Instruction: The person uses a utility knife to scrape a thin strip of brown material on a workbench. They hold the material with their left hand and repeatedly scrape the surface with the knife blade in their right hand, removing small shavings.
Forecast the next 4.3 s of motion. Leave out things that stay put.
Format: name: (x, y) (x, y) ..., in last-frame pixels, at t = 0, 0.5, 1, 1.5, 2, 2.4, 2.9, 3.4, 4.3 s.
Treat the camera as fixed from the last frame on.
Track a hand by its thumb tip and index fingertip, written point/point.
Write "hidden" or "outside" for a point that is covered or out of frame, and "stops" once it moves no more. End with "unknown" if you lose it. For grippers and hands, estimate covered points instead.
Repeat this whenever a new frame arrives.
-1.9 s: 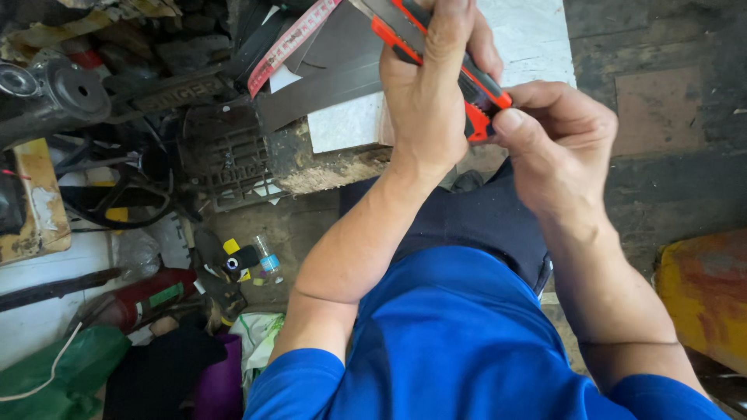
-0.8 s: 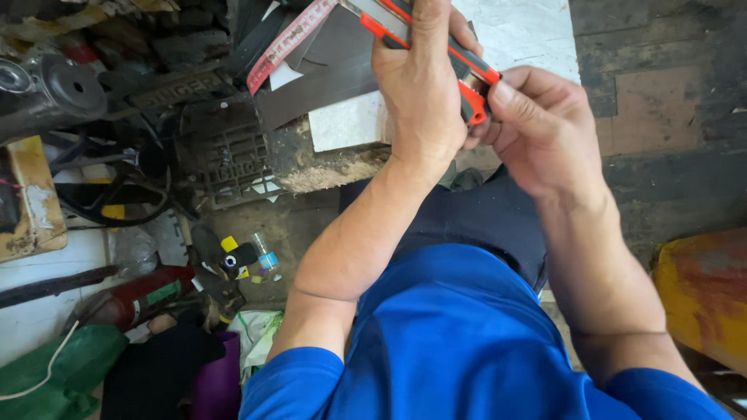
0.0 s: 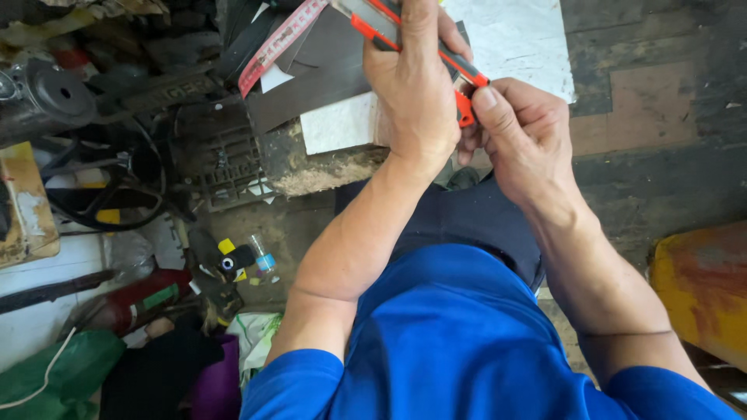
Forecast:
red and black utility knife: (414, 49) (425, 47) (431, 52) (507, 81) (631, 130) (613, 122) (614, 122) (553, 69) (687, 71)
long tan leather strip: (382, 117) (382, 117) (382, 117) (382, 117) (382, 117) (409, 20) (420, 18) outside (580, 45)
left hand: outside/(448, 54) outside/(463, 57) outside/(464, 56) (545, 69)/(536, 99) (427, 45)/(421, 47) (405, 37)/(399, 1) (418, 58)/(414, 41) (497, 39)/(486, 28) (526, 84)/(577, 62)
right hand: (480, 92)/(466, 121) (490, 99)/(476, 123) (511, 98)/(476, 113) (511, 120)/(485, 133) (651, 154)/(608, 190) (623, 150)/(601, 151) (592, 155)/(582, 146) (486, 143)/(509, 98) (663, 96)/(671, 88)

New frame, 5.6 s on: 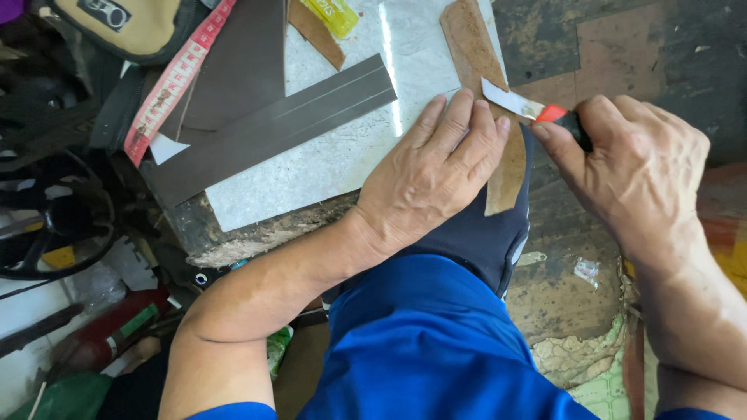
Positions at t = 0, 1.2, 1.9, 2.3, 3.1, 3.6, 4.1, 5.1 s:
red and black utility knife: (563, 119) (553, 98) (568, 103) (559, 101) (552, 85) (555, 81) (553, 37) (549, 69)
long tan leather strip: (496, 107) (499, 103) (505, 103) (502, 100) (500, 91) (502, 86) (499, 84) (502, 78)
left hand: (484, 129)/(506, 115) (479, 126)/(505, 114) (476, 131)/(507, 120) (482, 130)/(509, 118) (484, 126)/(507, 117) (483, 124)/(508, 116) (481, 126)/(509, 117) (482, 116)/(503, 100)
right hand: (534, 121)/(599, 144) (521, 102)/(592, 125) (544, 107)/(611, 130) (530, 107)/(598, 126) (520, 92)/(590, 106) (525, 89)/(594, 105) (526, 44)/(599, 69) (521, 76)/(588, 91)

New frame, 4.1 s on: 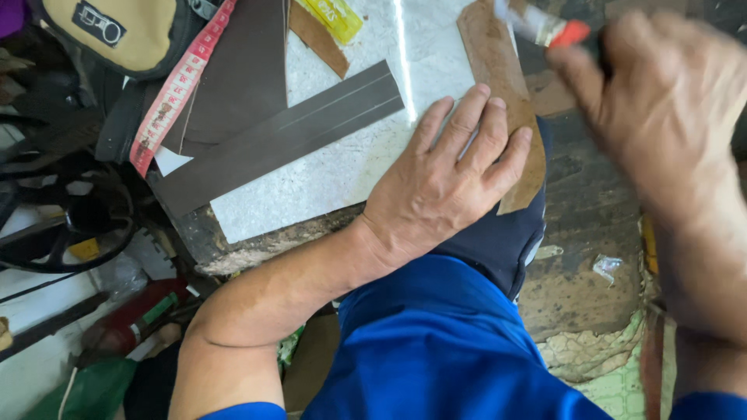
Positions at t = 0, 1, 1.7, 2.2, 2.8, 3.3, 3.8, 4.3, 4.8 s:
red and black utility knife: (577, 36) (571, 71) (561, 48) (561, 37) (586, 39) (565, 41) (581, 75) (600, 115) (596, 124)
long tan leather strip: (514, 100) (517, 94) (517, 90) (517, 89) (521, 95) (521, 96) (519, 99) (525, 127) (519, 124)
left hand: (494, 141)/(524, 132) (495, 130)/(518, 113) (497, 130)/(516, 114) (495, 129)/(516, 115) (494, 129)/(518, 115) (492, 131)/(517, 115) (487, 145)/(519, 108) (499, 49)/(502, 72) (493, 38)/(474, 56)
right hand: (547, 44)/(627, 71) (540, 79)/(614, 96) (525, 54)/(611, 79) (522, 44)/(612, 70) (563, 53)/(644, 80) (534, 48)/(618, 75) outside/(636, 26) (523, 152)/(548, 131) (527, 150)/(549, 121)

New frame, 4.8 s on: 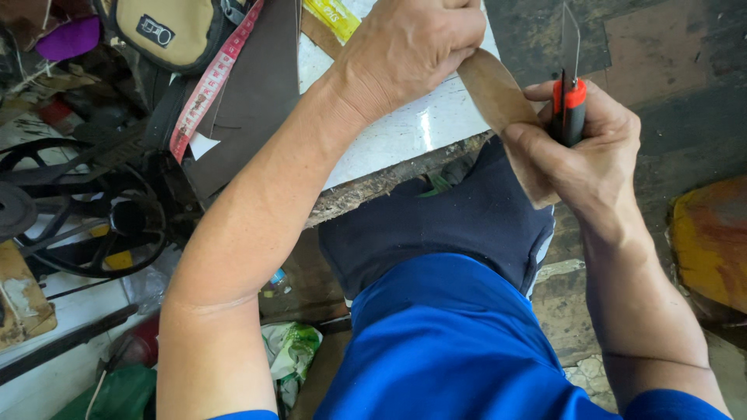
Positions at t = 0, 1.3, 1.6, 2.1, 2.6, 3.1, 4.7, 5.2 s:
red and black utility knife: (570, 96) (548, 105) (546, 101) (539, 88) (538, 76) (537, 75) (523, 22) (551, 94)
long tan leather strip: (500, 100) (490, 84) (489, 87) (486, 84) (484, 79) (484, 79) (490, 76) (492, 86)
left hand: (470, 27)/(453, 42) (461, 120)/(491, 89) (459, 117)/(491, 90) (460, 115)/(490, 91) (459, 111)/(489, 89) (456, 107)/(488, 91) (451, 112)/(487, 92) (466, 88)/(477, 74)
right hand: (511, 127)/(527, 97) (530, 109)/(575, 122) (526, 106)/(573, 120) (517, 92)/(565, 100) (516, 80)/(568, 100) (514, 78)/(567, 91) (498, 32)/(565, 56) (501, 129)/(529, 126)

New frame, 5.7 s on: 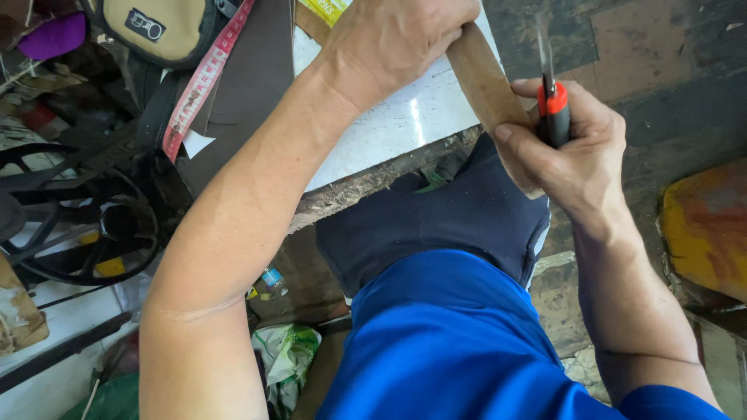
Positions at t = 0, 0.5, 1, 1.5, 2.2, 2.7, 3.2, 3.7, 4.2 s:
red and black utility knife: (552, 103) (547, 105) (550, 92) (562, 90) (553, 88) (554, 99) (550, 90) (549, 91) (541, 76)
long tan leather strip: (487, 87) (482, 92) (486, 102) (472, 56) (470, 50) (467, 44) (466, 41) stops
left hand: (446, 8)/(440, 28) (444, 21)/(443, 38) (469, 63)/(449, 65) unknown
right hand: (502, 125)/(515, 93) (498, 127)/(511, 94) (496, 122)/(507, 93) (506, 120)/(526, 108) (533, 95)/(589, 108) (529, 104)/(591, 120) (522, 100)/(587, 112) (520, 99)/(590, 113) (513, 89)/(583, 98)

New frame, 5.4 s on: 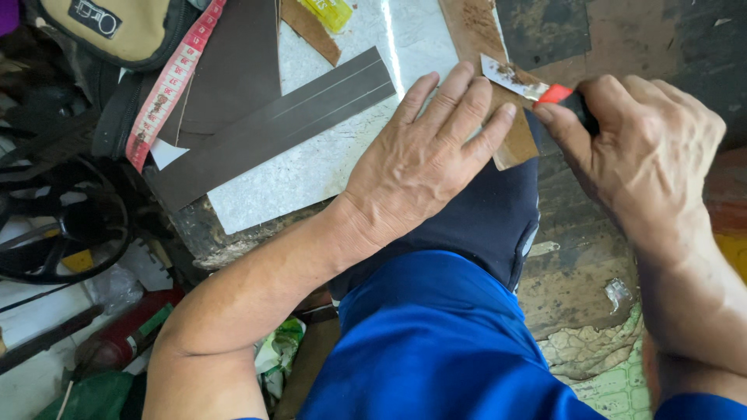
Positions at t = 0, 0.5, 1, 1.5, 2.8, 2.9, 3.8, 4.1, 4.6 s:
red and black utility knife: (561, 97) (555, 89) (556, 87) (555, 77) (563, 90) (562, 94) (557, 79) (551, 74) (551, 64)
left hand: (475, 123)/(507, 104) (479, 125)/(508, 106) (480, 119)/(508, 105) (479, 118)/(505, 104) (477, 121)/(504, 98) (479, 122)/(505, 100) (484, 113)/(502, 99) stops
right hand: (532, 104)/(600, 119) (524, 101)/(594, 117) (523, 97)/(593, 114) (522, 83)/(589, 97) (542, 100)/(600, 114) (536, 101)/(594, 112) (526, 87)/(586, 95) (523, 82)/(591, 96) (520, 73)/(586, 86)

